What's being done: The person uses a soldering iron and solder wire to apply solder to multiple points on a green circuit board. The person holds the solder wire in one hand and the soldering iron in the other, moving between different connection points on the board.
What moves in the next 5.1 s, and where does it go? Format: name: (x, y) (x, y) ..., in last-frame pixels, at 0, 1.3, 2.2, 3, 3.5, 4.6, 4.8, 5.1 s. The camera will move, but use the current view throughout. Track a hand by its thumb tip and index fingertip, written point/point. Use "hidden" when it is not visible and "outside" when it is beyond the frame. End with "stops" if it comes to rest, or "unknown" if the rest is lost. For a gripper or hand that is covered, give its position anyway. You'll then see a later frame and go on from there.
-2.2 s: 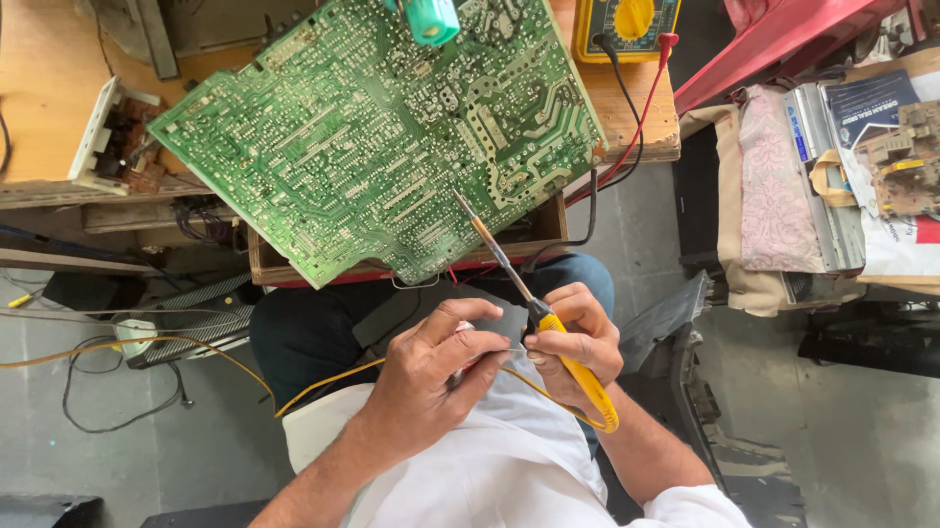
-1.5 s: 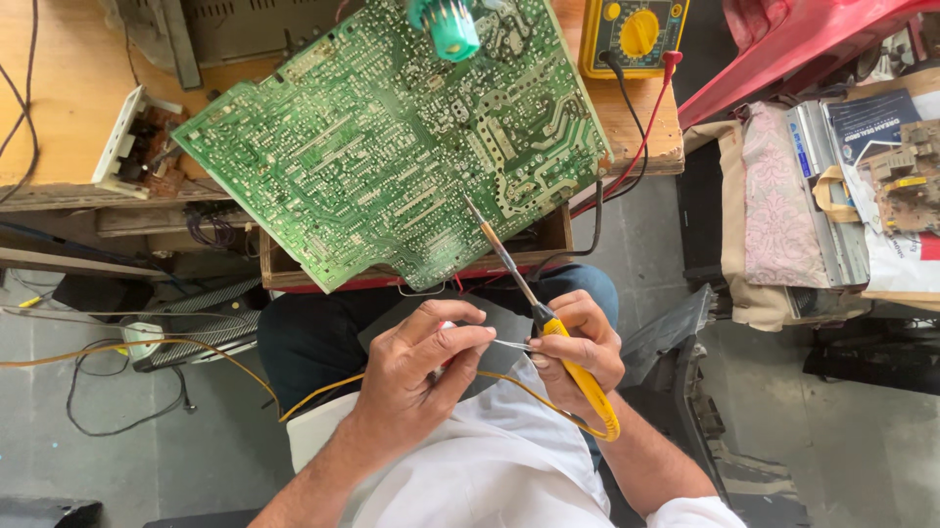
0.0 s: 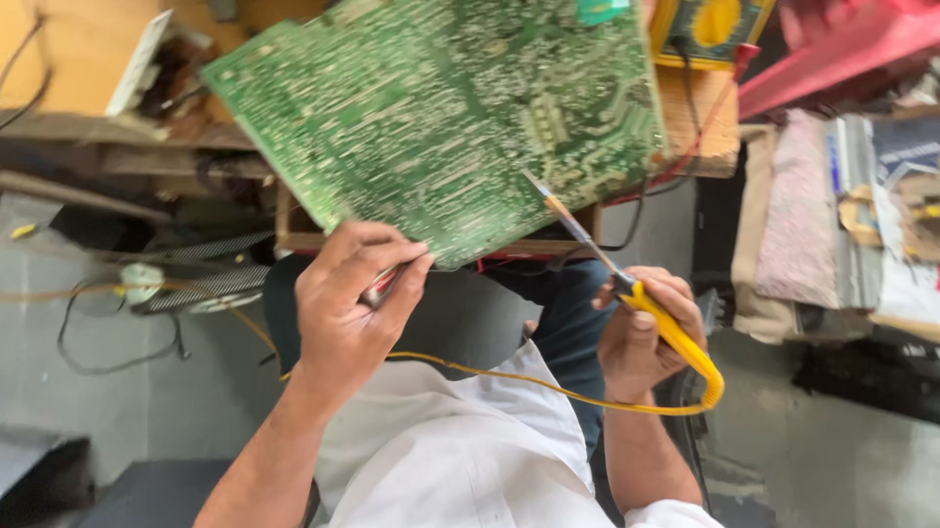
yellow soldering iron: (637, 295) (584, 308) (562, 269) (542, 262) (534, 261) (494, 182) stops
solder wire spool with red label: (380, 287) (329, 304) (293, 244) (273, 240) (274, 242) hidden hidden hidden
left hand: (426, 260)/(419, 246) (374, 269)/(364, 261) (333, 216)/(315, 209) (313, 210)/(296, 203) (312, 213)/(295, 209) (294, 95)/(283, 86) stops
right hand: (644, 318)/(653, 284) (598, 338)/(600, 295) (581, 291)/(580, 254) (556, 283)/(560, 246) (549, 279)/(552, 243) (511, 194)/(518, 166) (505, 195)/(512, 167) (503, 196)/(510, 168)

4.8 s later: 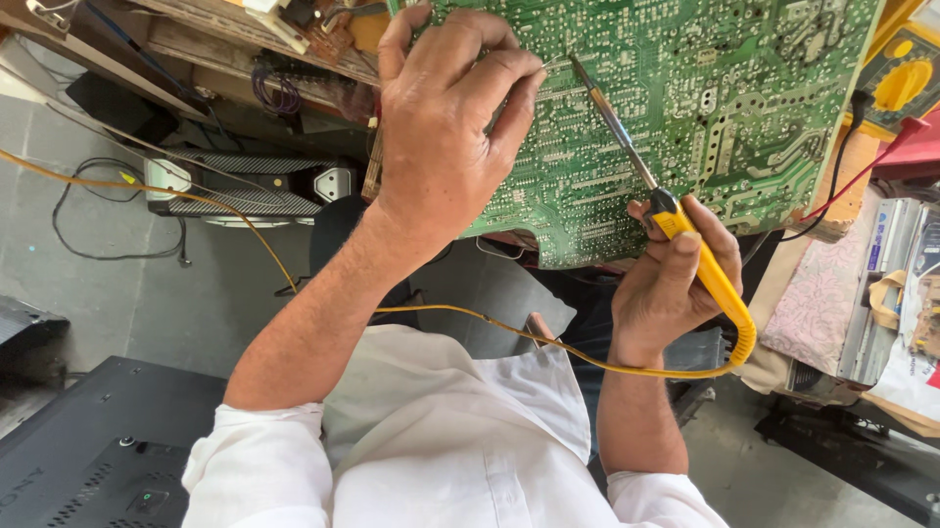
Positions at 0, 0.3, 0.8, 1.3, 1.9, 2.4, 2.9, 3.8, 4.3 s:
yellow soldering iron: (673, 220) (671, 222) (666, 224) (659, 223) (663, 220) (669, 223) (693, 244) (677, 257) (644, 247)
solder wire spool with red label: hidden hidden hidden hidden hidden (476, 130) (465, 133) (429, 175) (419, 166)
left hand: (528, 82)/(533, 68) (533, 79)/(536, 70) (529, 85)/(530, 72) (521, 82)/(523, 74) (514, 90)/(513, 80) (512, 96)/(511, 87) (500, 102)/(497, 91) (468, 150)/(464, 137) (458, 140)/(450, 122)
right hand: (696, 240)/(701, 210) (693, 241)/(701, 210) (686, 243)/(692, 212) (679, 241)/(685, 210) (686, 238)/(690, 208) (693, 243)/(695, 210) (726, 269)/(720, 234) (708, 279)/(703, 244) (672, 264)/(671, 232)

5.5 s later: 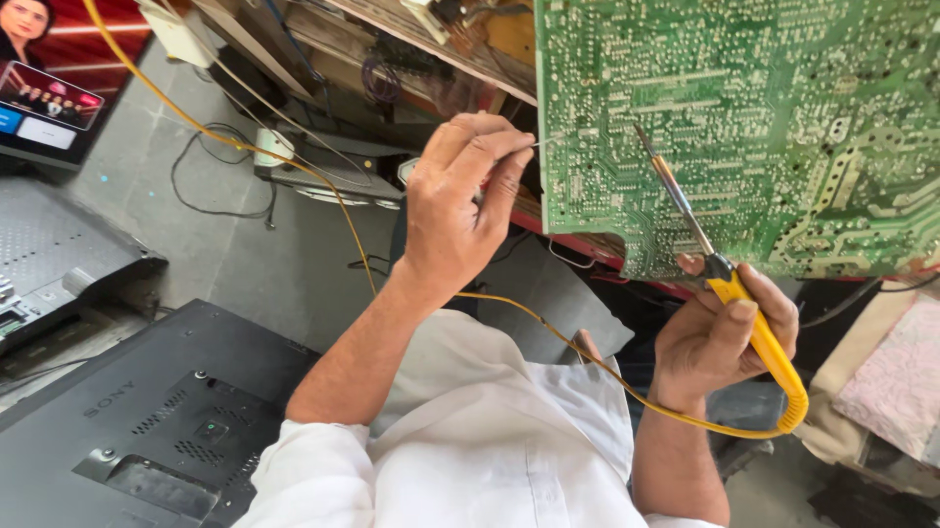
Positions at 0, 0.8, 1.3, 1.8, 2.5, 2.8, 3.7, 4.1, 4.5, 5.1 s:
yellow soldering iron: (728, 286) (708, 281) (692, 242) (675, 222) (666, 212) (657, 213) (644, 219) (643, 218) (651, 221) (661, 223)
solder wire spool with red label: hidden (477, 167) (486, 138) (487, 126) (479, 117) (472, 117) (465, 117) (468, 117) (472, 124) (484, 133)
left hand: (523, 150)/(525, 139) (522, 145)/(514, 142) (527, 108)/(520, 128) (528, 97)/(526, 95) (523, 88)/(518, 93) (516, 88)/(510, 96) (510, 87)/(502, 93) (511, 91)/(500, 95) (516, 98)/(508, 104) (500, 86)/(497, 97)
right hand: (751, 310)/(756, 282) (724, 300)/(737, 270) (706, 263)/(720, 228) (682, 237)/(699, 201) (673, 226)/(689, 190) (661, 226)/(680, 190) (642, 230)/(663, 203) (645, 228)/(662, 204) (653, 233)/(674, 205) (666, 238)/(684, 204)

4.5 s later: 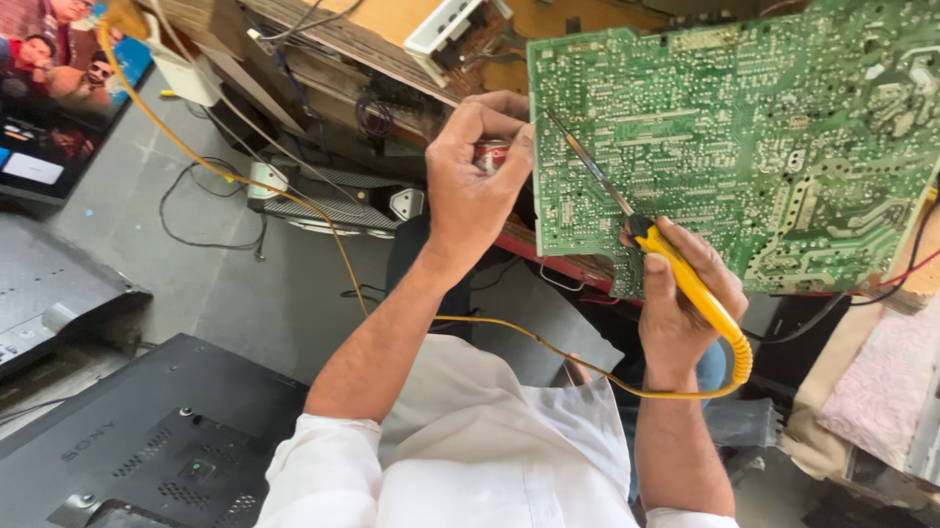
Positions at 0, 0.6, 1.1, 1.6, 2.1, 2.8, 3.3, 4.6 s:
yellow soldering iron: (652, 241) (662, 242) (669, 246) (700, 262) (730, 338) (719, 352) (721, 352) (700, 332)
solder wire spool with red label: (492, 155) (503, 163) (505, 166) (503, 170) (489, 224) (498, 252) (502, 253) (519, 251)
left hand: (532, 133)/(525, 138) (518, 124)/(514, 133) (512, 127)/(512, 134) (512, 134)/(516, 135) (521, 204)/(517, 204) (537, 238)/(534, 235) (541, 238)/(537, 237) (554, 239)/(548, 237)
right hand: (655, 251)/(672, 226) (668, 254)/(681, 225) (675, 261)/(684, 226) (719, 283)/(721, 245) (753, 359)/(755, 324) (745, 368)/(740, 335) (748, 369)/(745, 336) (724, 343)/(724, 318)

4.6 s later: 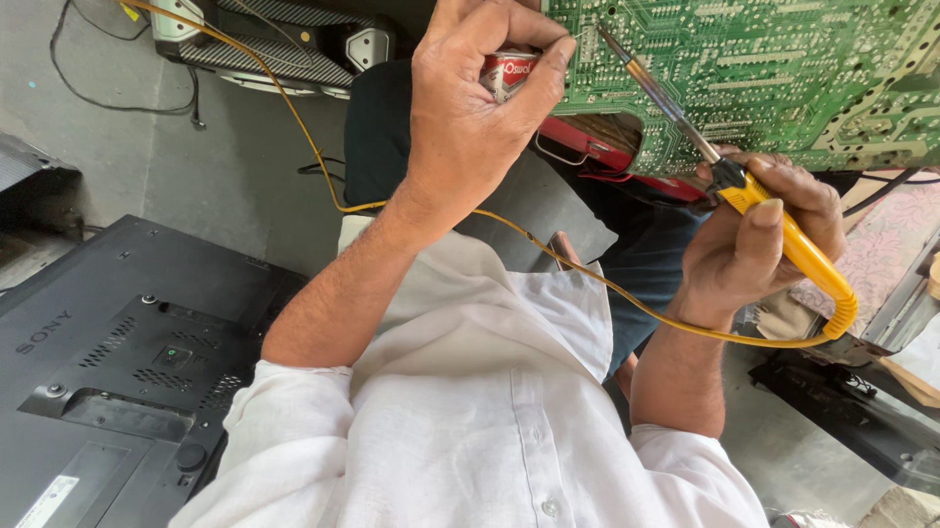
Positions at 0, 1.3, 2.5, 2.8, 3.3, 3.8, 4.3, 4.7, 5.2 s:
yellow soldering iron: (742, 194) (745, 194) (738, 192) (738, 193) (738, 194) (740, 195) (735, 195) (730, 193) (711, 185)
solder wire spool with red label: (511, 73) (501, 76) (504, 80) (507, 77) (502, 78) (501, 81) (503, 81) (502, 80) (485, 70)
left hand: (564, 52)/(554, 49) (551, 51)/(544, 49) (555, 59)/(546, 55) (558, 57)/(548, 54) (551, 57)/(545, 55) (551, 61)/(542, 58) (554, 61)/(542, 56) (552, 61)/(539, 59) (539, 46)/(524, 55)
right hand: (775, 207)/(776, 174) (779, 206)/(787, 176) (774, 201)/(778, 174) (772, 201)/(781, 175) (774, 206)/(778, 178) (776, 207)/(785, 181) (770, 203)/(769, 177) (764, 198)/(772, 175) (742, 193)/(746, 166)

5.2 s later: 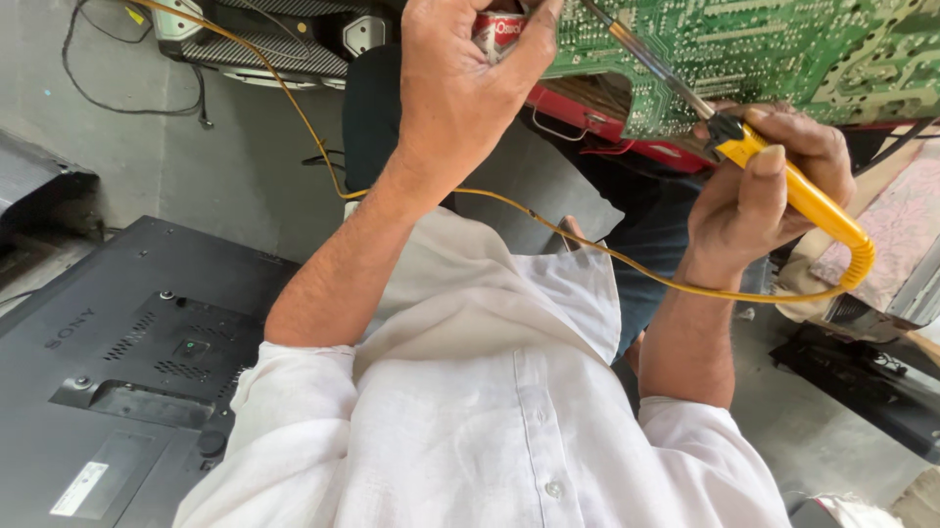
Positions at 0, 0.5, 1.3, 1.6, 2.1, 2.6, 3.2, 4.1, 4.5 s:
solder wire spool with red label: (501, 34) (501, 45) (505, 46) (507, 45) (497, 45) (495, 53) (505, 57) stops
left hand: (557, 4)/(541, 16) (552, 22)/(543, 18) (557, 19)/(545, 14) (560, 16)/(546, 16) (550, 18)/(541, 11) (543, 27)/(534, 24) (554, 34)/(540, 37) (556, 28)/(546, 23) (555, 34)/(544, 29)
right hand: (775, 155)/(778, 126) (778, 160)/(778, 131) (762, 165)/(777, 135) (763, 167)/(771, 138) (773, 168)/(777, 142) (774, 169)/(783, 145) (770, 167)/(773, 144) stops

